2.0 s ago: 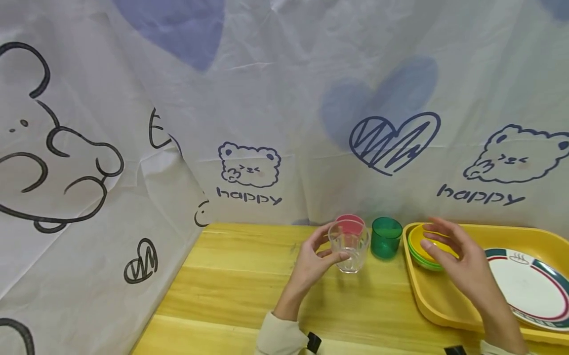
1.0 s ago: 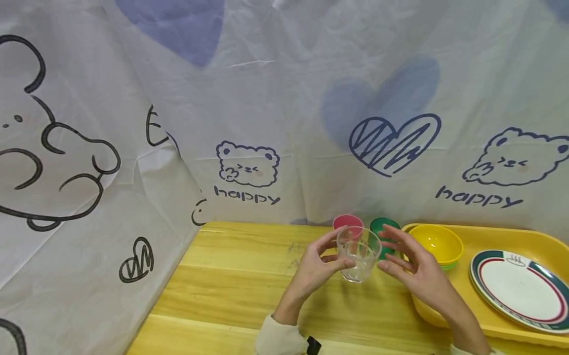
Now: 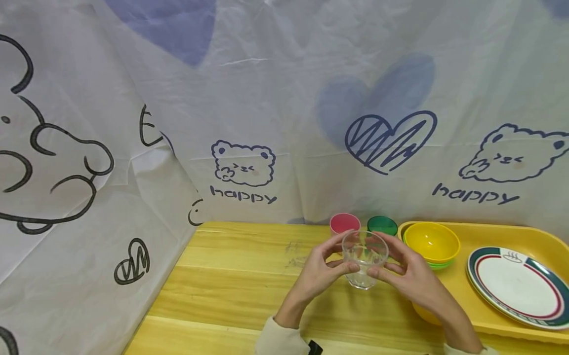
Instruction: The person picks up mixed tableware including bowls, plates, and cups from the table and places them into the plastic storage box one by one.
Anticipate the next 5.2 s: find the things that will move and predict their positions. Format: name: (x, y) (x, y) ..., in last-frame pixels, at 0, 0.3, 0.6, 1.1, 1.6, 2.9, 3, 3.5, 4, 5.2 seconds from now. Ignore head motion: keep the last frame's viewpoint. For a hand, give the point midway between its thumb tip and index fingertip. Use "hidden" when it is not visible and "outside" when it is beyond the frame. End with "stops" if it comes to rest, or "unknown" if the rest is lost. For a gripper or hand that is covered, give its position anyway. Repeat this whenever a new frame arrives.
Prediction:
clear plastic cup: (364, 259) (371, 260) (395, 256) (476, 256) (492, 272) (463, 290) (462, 289) (457, 290) stops
pink plastic mug: (344, 226) (344, 226) (344, 226) (344, 226) (345, 234) (345, 241) (344, 241) (346, 241) (346, 241) (351, 253)
left hand: (352, 242) (356, 244) (353, 243) (336, 227) (339, 224) (337, 229) (338, 230) (337, 228) (336, 225) (342, 235)
right hand: (363, 245) (368, 245) (386, 239) (449, 232) (473, 250) (446, 274) (448, 275) (450, 256) (444, 241) (384, 238)

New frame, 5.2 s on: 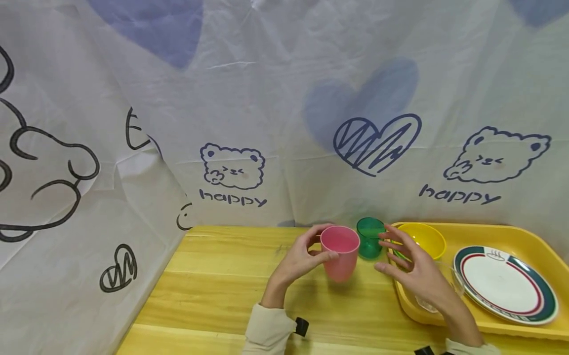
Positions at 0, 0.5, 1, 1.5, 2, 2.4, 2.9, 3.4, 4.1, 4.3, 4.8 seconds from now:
pink plastic mug: (340, 253) (343, 255) (346, 257) (349, 257) (369, 253) (425, 243) (456, 247) (454, 257) (450, 272) stops
left hand: (332, 236) (335, 239) (337, 242) (340, 243) (343, 237) (342, 233) (349, 230) (356, 229) stops
right hand: (373, 239) (358, 244) (348, 247) (348, 246) (367, 240) (419, 229) (446, 234) (444, 244) (439, 259) stops

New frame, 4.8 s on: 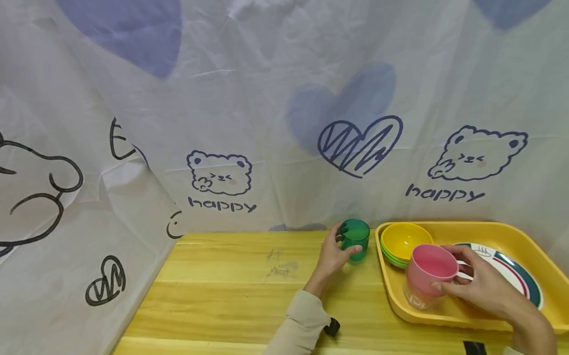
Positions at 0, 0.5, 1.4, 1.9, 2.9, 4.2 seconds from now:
green translucent cup: (355, 240) (336, 241) (319, 254) (314, 257) (319, 261) (395, 236)
left hand: (347, 231) (334, 230) (323, 241) (322, 245) (326, 250) (325, 241)
right hand: (426, 260) (430, 249) (408, 231) (366, 237) (336, 250) (408, 226)

